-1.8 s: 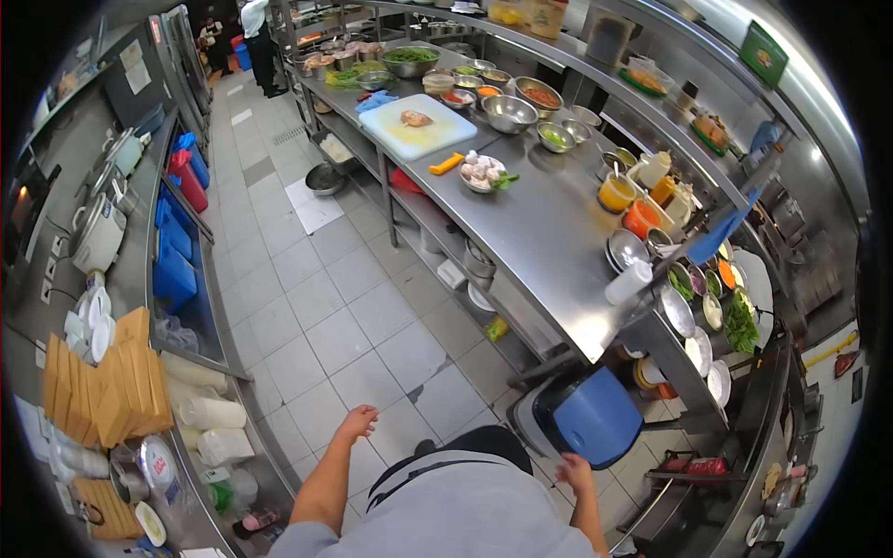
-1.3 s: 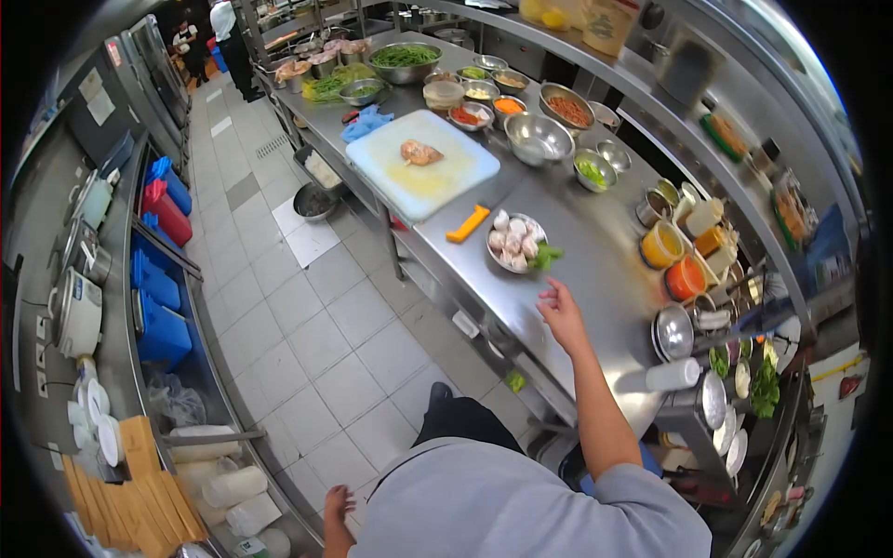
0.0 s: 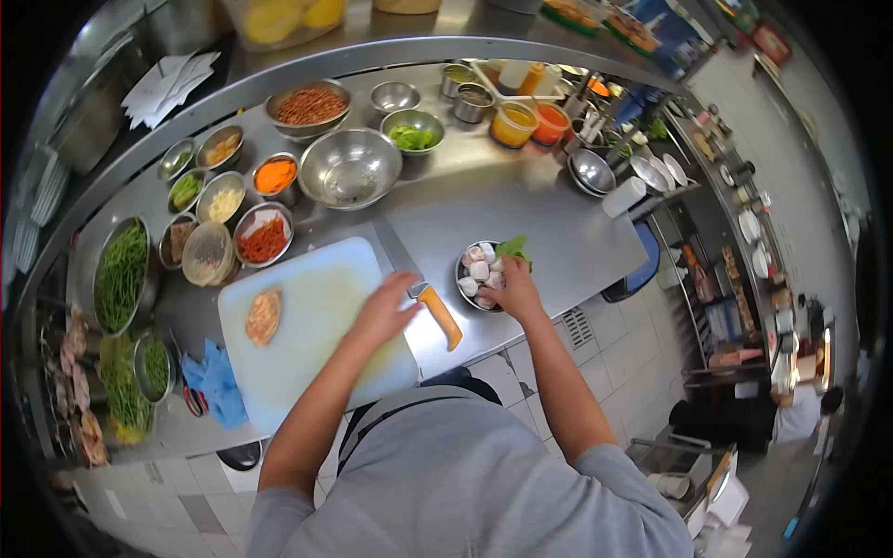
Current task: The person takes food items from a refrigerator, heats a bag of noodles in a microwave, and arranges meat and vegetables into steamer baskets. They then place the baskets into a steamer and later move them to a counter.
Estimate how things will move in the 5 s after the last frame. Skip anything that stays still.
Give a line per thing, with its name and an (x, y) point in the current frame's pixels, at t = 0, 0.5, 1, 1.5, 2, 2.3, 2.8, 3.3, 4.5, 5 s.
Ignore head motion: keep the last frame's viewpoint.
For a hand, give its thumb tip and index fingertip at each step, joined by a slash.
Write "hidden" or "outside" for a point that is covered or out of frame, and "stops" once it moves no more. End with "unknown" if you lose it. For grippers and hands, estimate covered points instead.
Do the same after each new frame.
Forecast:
steel bowl of dumplings and leafy greens: (488, 275) (487, 279) (494, 272) (494, 272) (492, 265) (493, 268) (493, 268) (488, 272) (464, 177) (441, 152)
white dumpling: hidden hidden hidden hidden hidden hidden (404, 318) (366, 330) stops
pink meat dumpling: hidden hidden hidden (320, 325) (302, 328) stops
left hand: (420, 305)/(418, 277) (479, 295)/(481, 260) (489, 286)/(476, 251) (335, 338)/(316, 318) (427, 289)/(423, 267) (469, 276)/(477, 255) (375, 314)/(375, 296) (335, 331)/(325, 314) (371, 349)/(335, 330) (366, 355)/(329, 344)
right hand: (483, 291)/(505, 251) (487, 291)/(496, 250) (488, 288)/(489, 248) (408, 318)/(384, 298) (493, 298)/(500, 281) (488, 299)/(499, 278) (405, 319)/(400, 302) (472, 264)/(474, 246) (485, 189)/(484, 196) (440, 103)/(440, 91)

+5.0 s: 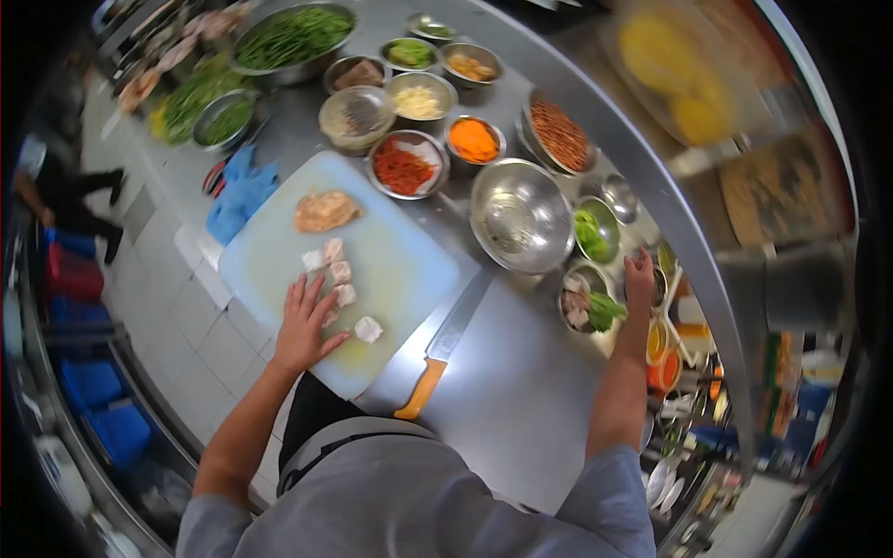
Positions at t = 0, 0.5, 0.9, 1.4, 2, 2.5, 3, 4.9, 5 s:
small empty steel bowl: (618, 198) (625, 198) (636, 195) (594, 337) (637, 433) stops
right hand: (628, 257)/(639, 250) (628, 212)/(622, 215) (632, 211)/(638, 211) (571, 364)/(580, 366) (628, 418)/(637, 418) (602, 291)/(596, 285) (588, 291)/(581, 287) unknown

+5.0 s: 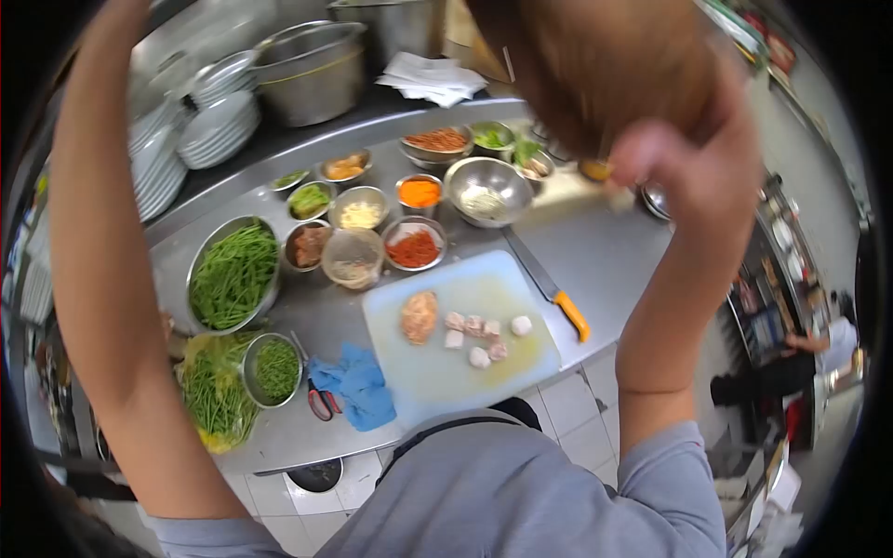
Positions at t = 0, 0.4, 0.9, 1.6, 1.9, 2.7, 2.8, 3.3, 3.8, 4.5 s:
bamboo steamer basket: (600, 70) (614, 296) (622, 302) (622, 302) (622, 302) (622, 302) (622, 302) (622, 302) (622, 297) hidden
bamboo steamer basket: hidden outside (583, 262) stops
perforated metal steamer disc: hidden hidden hidden hidden hidden (453, 247) (519, 318) (568, 261) (586, 265) hidden
perforated metal steamer disc: hidden hidden hidden hidden hidden (464, 246) (535, 301) (631, 294) (614, 302) hidden
right hand: (585, 124)/(614, 48) (613, 307)/(614, 294) (615, 313)/(618, 299) (577, 292)/(574, 269) (594, 299)/(592, 284) (580, 308)/(567, 296) (579, 306)/(565, 290) (642, 285)/(652, 273) (633, 289)/(641, 273) (446, 195)/(443, 187)

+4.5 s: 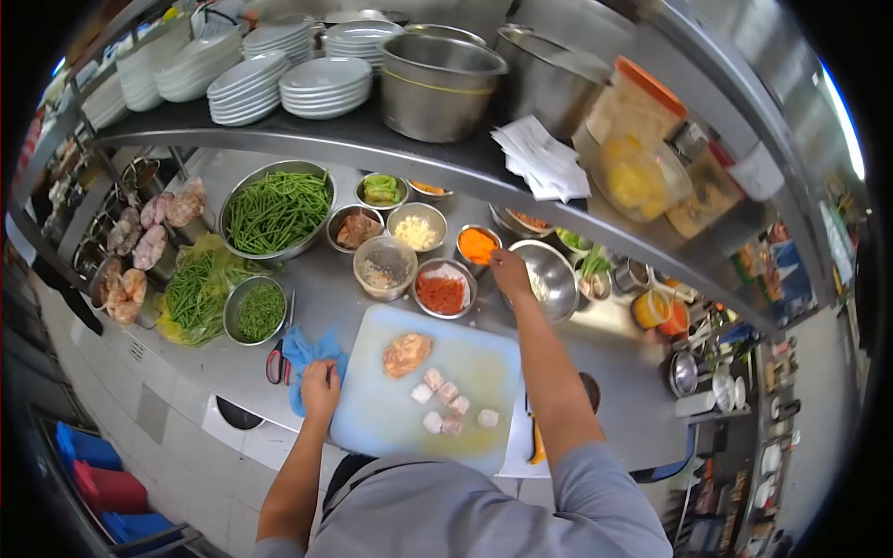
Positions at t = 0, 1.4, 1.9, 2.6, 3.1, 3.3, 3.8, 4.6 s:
bunch of carrot slices: (479, 247) (452, 358) (576, 403) (591, 391) stops
white dumpling: (487, 417) (487, 417) (487, 417) (487, 417) (487, 417) (487, 417) (487, 416) (594, 388)
white dumpling: (421, 393) (421, 393) (421, 393) (421, 393) (421, 393) (421, 393) (431, 389) (447, 381)
left hand: (336, 366)/(335, 360) (404, 356)/(407, 345) (570, 389)/(565, 389) (585, 391)/(588, 379) (579, 395)/(582, 376) (582, 398)/(585, 384) (455, 402)/(454, 393) (469, 393)/(464, 376)
right hand: (495, 258)/(497, 249) (464, 353)/(461, 347) (577, 409)/(580, 403) (598, 391)/(598, 385) (596, 386)/(596, 380) (593, 387)/(595, 380) (494, 427)/(492, 404) (598, 394)/(607, 382)

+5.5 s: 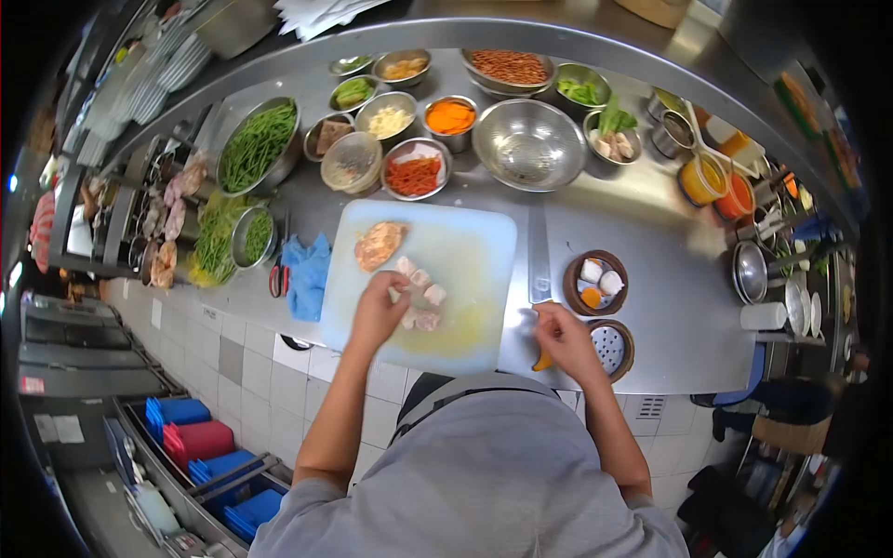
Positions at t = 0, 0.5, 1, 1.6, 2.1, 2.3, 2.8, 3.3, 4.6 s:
white dumpling: (407, 318) (397, 323) (600, 285) (592, 292) stops
pink meat dumpling: (406, 265) (406, 265) (406, 265) (404, 268) (413, 284) (502, 318) hidden hidden (605, 340)
pink meat dumpling: (420, 278) (420, 278) (420, 278) (420, 278) (420, 278) (420, 278) (420, 278) (420, 278) (462, 294)
pink meat dumpling: (434, 294) (434, 294) (434, 294) (434, 294) (509, 312) (572, 342) (619, 337) (608, 347) (622, 349)
left hand: (410, 296)/(407, 279) (398, 338)/(392, 309) (478, 313)/(485, 286) (384, 283)/(388, 264) (404, 283)/(402, 271) (503, 322)/(503, 304) (614, 333)/(613, 324) (547, 350)/(553, 333) (433, 336)/(433, 315)
right hand: (536, 330)/(538, 306) (440, 358)/(437, 334) (590, 291)/(603, 275) (479, 302)/(486, 283) (507, 306)/(506, 297) (574, 342)/(580, 328) (619, 345)/(630, 326) (589, 350)/(607, 326) (460, 302)/(456, 276)

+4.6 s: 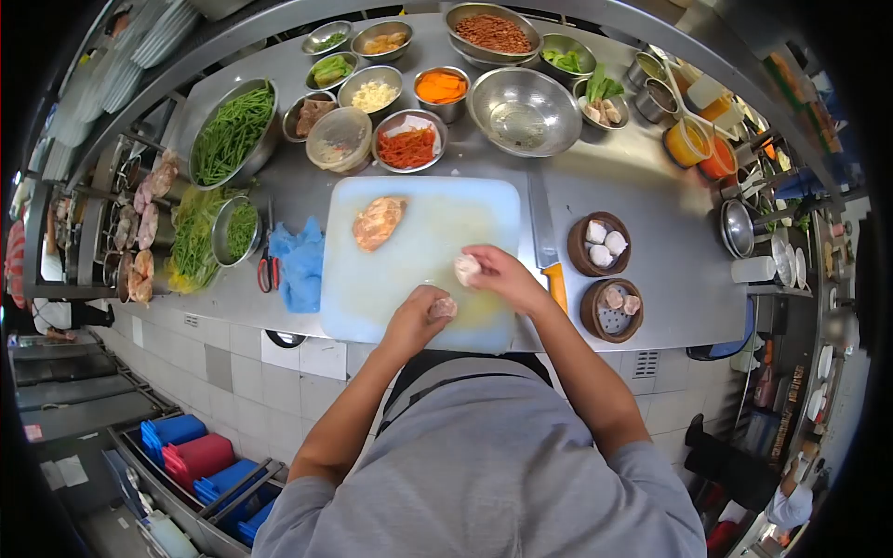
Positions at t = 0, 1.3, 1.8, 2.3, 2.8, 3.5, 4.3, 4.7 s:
bamboo steamer basket: (611, 310) (611, 310) (609, 303) (621, 245) (628, 274) (648, 381) (713, 409) (748, 408)
bamboo steamer basket: (599, 244) (599, 244) (599, 244) (593, 259) (601, 283) (615, 376) hidden hidden
perforated metal steamer disc: (613, 314) (613, 314) (613, 314) (625, 248) (631, 278) (651, 385) (717, 411) (751, 408)
pink meat dumpling: (614, 297) (614, 297) (614, 297) (629, 231) (640, 259) (661, 374) (728, 402) (761, 400)
pink meat dumpling: (467, 268) hidden (618, 316) (629, 261) (629, 290) (644, 395) (711, 420) (745, 418)
pink meat dumpling: (631, 304) (631, 304) (631, 304) (640, 242) (646, 273) (664, 384) (725, 410) (756, 411)
pink meat dumpling: (442, 307) hidden (601, 310) (612, 249) (616, 270) (639, 380) (707, 408) (744, 406)
left hand: (447, 316)/(445, 293) (614, 313)/(618, 304) (570, 217)/(572, 196) (599, 217)/(591, 227) (623, 243)/(617, 251) (650, 356)/(637, 340) (730, 384)/(719, 400) (765, 385)/(751, 403)
right hand: (472, 275)/(462, 249) (626, 325)/(634, 305) (634, 305)/(630, 292) (646, 251)/(640, 245) (655, 293)/(641, 288) (666, 377)/(658, 359) (728, 414)/(723, 402) (756, 423)/(752, 411)

